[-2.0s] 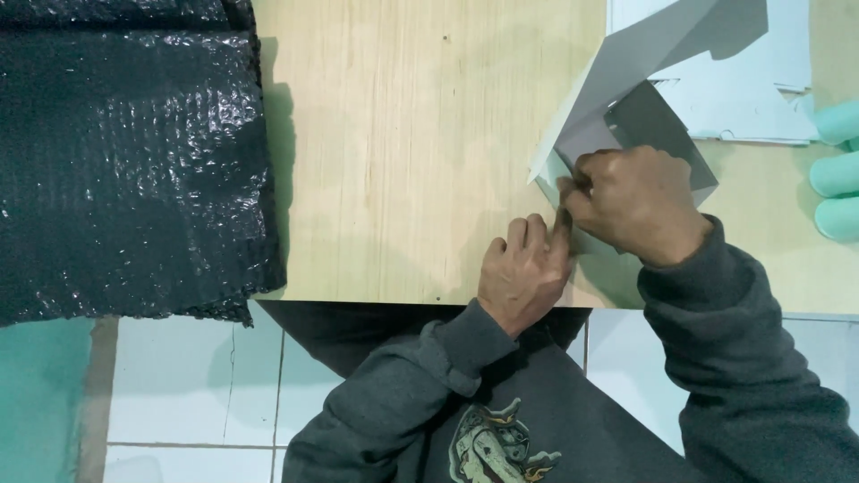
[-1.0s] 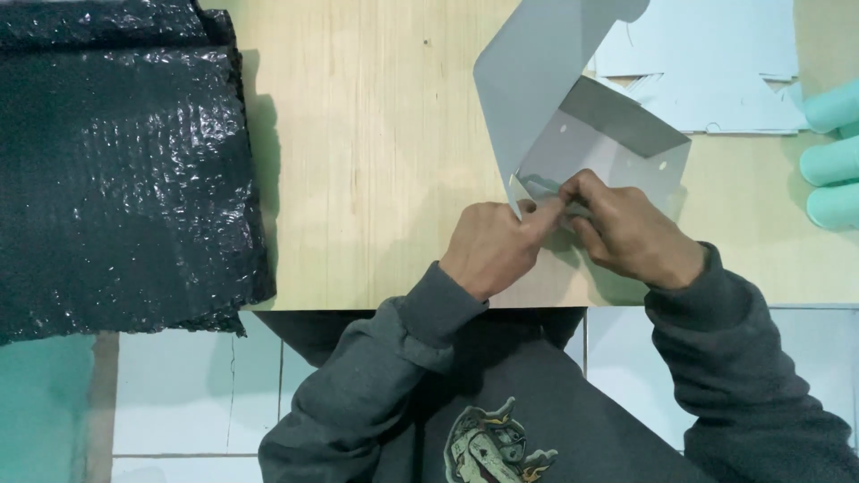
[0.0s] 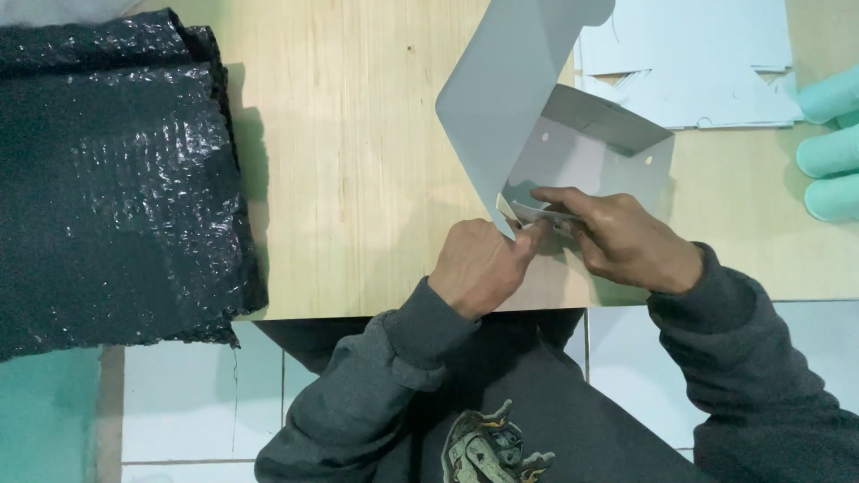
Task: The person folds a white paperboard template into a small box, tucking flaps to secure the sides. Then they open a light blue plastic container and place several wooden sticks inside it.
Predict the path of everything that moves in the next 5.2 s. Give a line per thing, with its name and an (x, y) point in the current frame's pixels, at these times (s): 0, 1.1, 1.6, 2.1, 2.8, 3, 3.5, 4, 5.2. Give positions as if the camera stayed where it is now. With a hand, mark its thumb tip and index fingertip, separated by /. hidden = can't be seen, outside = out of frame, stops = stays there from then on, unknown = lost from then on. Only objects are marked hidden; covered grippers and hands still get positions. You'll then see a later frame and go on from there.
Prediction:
white paperboard box: (574, 161) (589, 164) (589, 164) (590, 165) (535, 147) (527, 139) (570, 211) (572, 211) (489, 166)
left hand: (520, 232)/(519, 248) (541, 253)/(553, 222) (543, 226)/(567, 196) (545, 225)/(552, 208) (507, 258)/(485, 224) (526, 268)/(490, 227) (464, 245)/(461, 241) (478, 235)/(461, 232) (449, 210)/(422, 173)
right hand: (570, 228)/(539, 192) (584, 227)/(560, 163) (566, 230)/(562, 201) (569, 236)/(572, 230) (529, 192)/(484, 173) (473, 160)/(458, 172) (490, 208)/(491, 214) (487, 212)/(481, 217) (531, 192)/(546, 136)

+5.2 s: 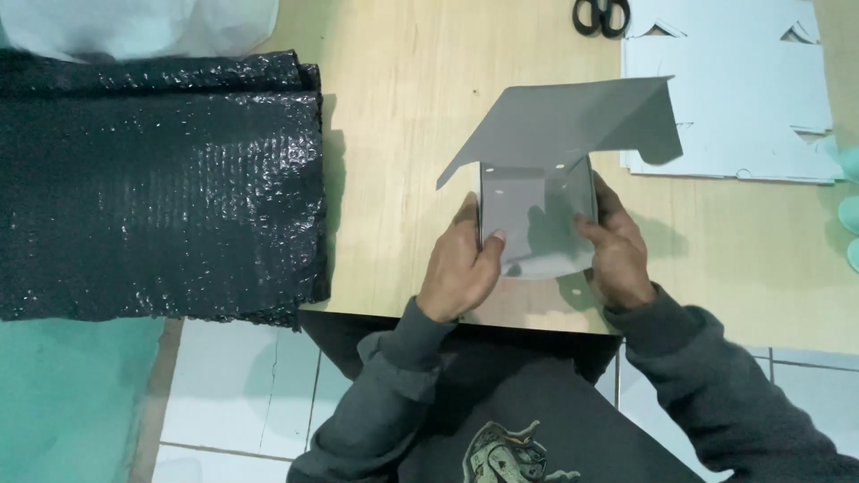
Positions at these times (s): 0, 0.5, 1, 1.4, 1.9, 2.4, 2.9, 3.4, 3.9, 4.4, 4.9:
white paperboard box: (540, 195) (425, 29) (339, 2) (321, 7) (325, 9) (309, 13) stops
clear tub of wooden sticks: hidden outside outside outside outside outside outside outside (528, 66) (531, 77) (534, 59)
left hand: (503, 228)/(478, 197) (362, 51)/(373, 53) (275, 19)/(283, 11) (250, 23)/(248, 10) (262, 10)/(271, 27) outside outside (464, 1)/(469, 6) (478, 106)/(480, 110) (485, 112)/(485, 112) (488, 95)/(488, 95)
right hand: (576, 222)/(592, 175) (462, 39)/(463, 2) (370, 5)/outside (344, 4)/outside (365, 7)/outside outside outside outside (577, 107)/(574, 103) (576, 123)/(578, 118) (578, 103)/(578, 99)

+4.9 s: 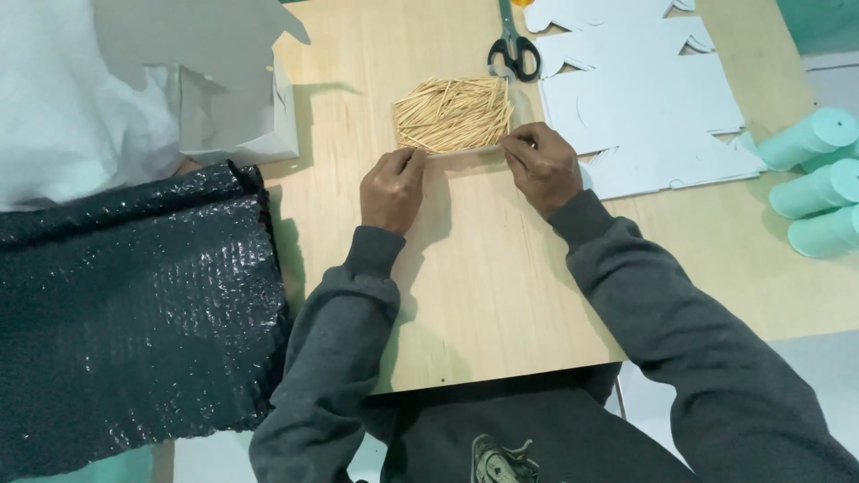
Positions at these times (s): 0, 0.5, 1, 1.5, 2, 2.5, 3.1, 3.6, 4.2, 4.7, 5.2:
light blue plastic container: (825, 232) (825, 232) (768, 244) (771, 242) (667, 221) (503, 214) (476, 220) stops
light blue round lid: hidden outside outside outside (727, 198) (493, 203) (475, 201) (512, 219) stops
left hand: (420, 156)/(420, 156) (568, 185)/(552, 164) (821, 282)/(794, 225) (802, 253)/(800, 218) (687, 234)/(669, 197) (495, 227)/(474, 209) (494, 231)/(459, 213) (475, 247)/(445, 195) (450, 148)/(450, 137) (441, 160)/(442, 150) (459, 157)/(440, 114)
right hand: (506, 146)/(505, 143) (574, 161)/(579, 142) outside (828, 235)/outside (685, 210)/(736, 177) (477, 224)/(499, 180) (470, 229)/(460, 182) (524, 246)/(520, 211) (470, 131)/(471, 125) (475, 131)/(474, 124) (485, 116)/(484, 112)

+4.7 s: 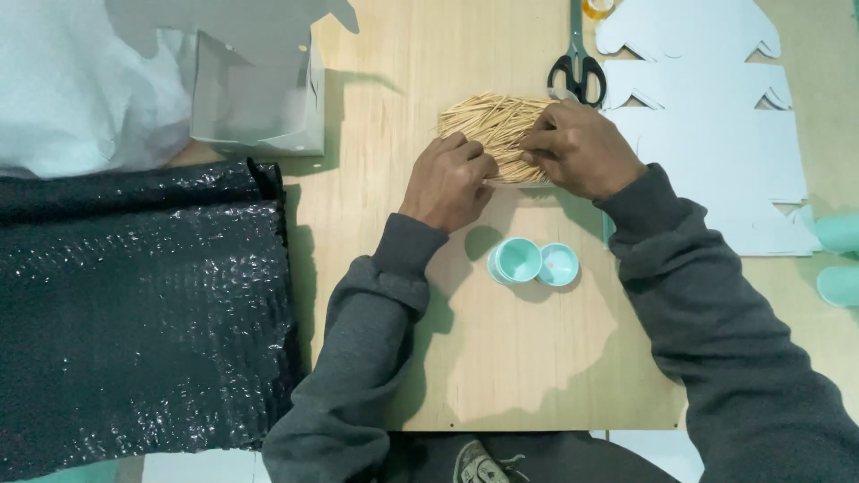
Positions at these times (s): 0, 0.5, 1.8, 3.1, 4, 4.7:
left hand: (484, 182)/(489, 173) (510, 188)/(499, 140) (529, 136)/(522, 160) (520, 129)/(519, 130) (519, 134)/(518, 137) (526, 148)/(526, 147)
right hand: (526, 156)/(527, 148) (541, 143)/(540, 138) (516, 121)/(517, 86) (517, 107)/(522, 52) (506, 166)/(505, 74) (520, 123)/(522, 100)

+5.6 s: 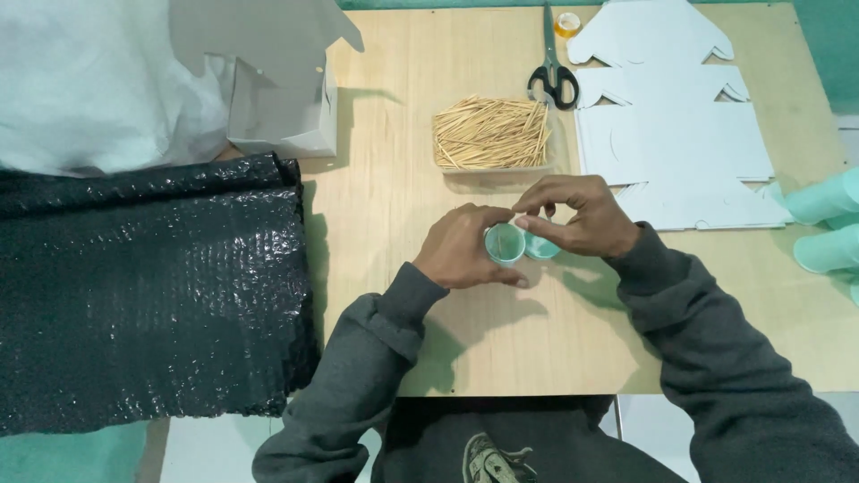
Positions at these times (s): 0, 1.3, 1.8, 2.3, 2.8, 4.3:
small bunch of wooden sticks: (510, 233) (502, 245) (502, 245) (505, 251) (500, 257) (500, 257)
left hand: (526, 280)/(515, 216) (477, 170)/(476, 178) (475, 185)/(485, 174) (512, 270)/(510, 233) (496, 161)/(501, 148) (495, 131)/(497, 140)
right hand: (517, 220)/(511, 214) (503, 159)/(504, 152) (508, 164)/(509, 156) (519, 155)/(519, 149) (517, 146)/(516, 143) (491, 118)/(492, 95)

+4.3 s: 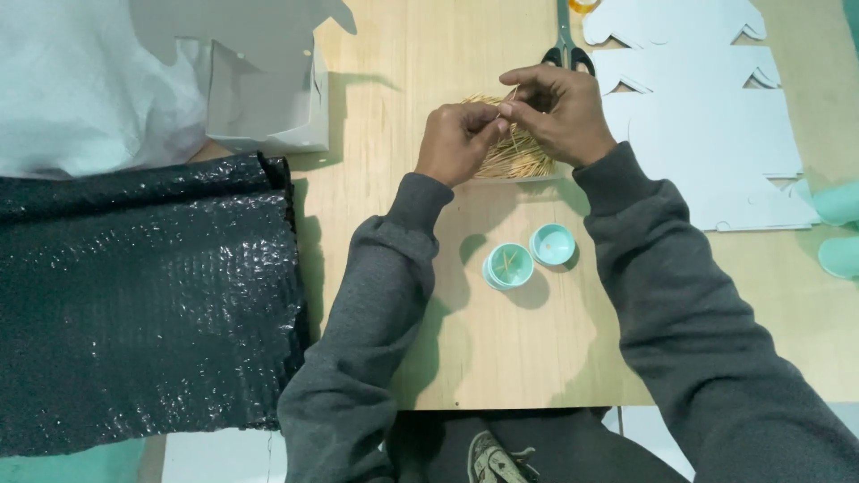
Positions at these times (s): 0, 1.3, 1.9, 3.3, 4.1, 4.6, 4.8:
small bunch of wooden sticks: (506, 107) (498, 112) (490, 120) (501, 111) (492, 110) (485, 104) (500, 116)
left hand: (504, 122)/(505, 132) (516, 113)/(512, 108) (499, 115)/(500, 130) (502, 113)/(509, 121) (504, 104)/(496, 128) (496, 99)/(494, 122) (516, 112)/(507, 135)
right hand: (500, 109)/(501, 82) (506, 128)/(504, 100) (513, 140)/(540, 137) (497, 101)/(494, 85) (514, 120)/(505, 112) (520, 108)/(517, 90) (509, 103)/(508, 95)

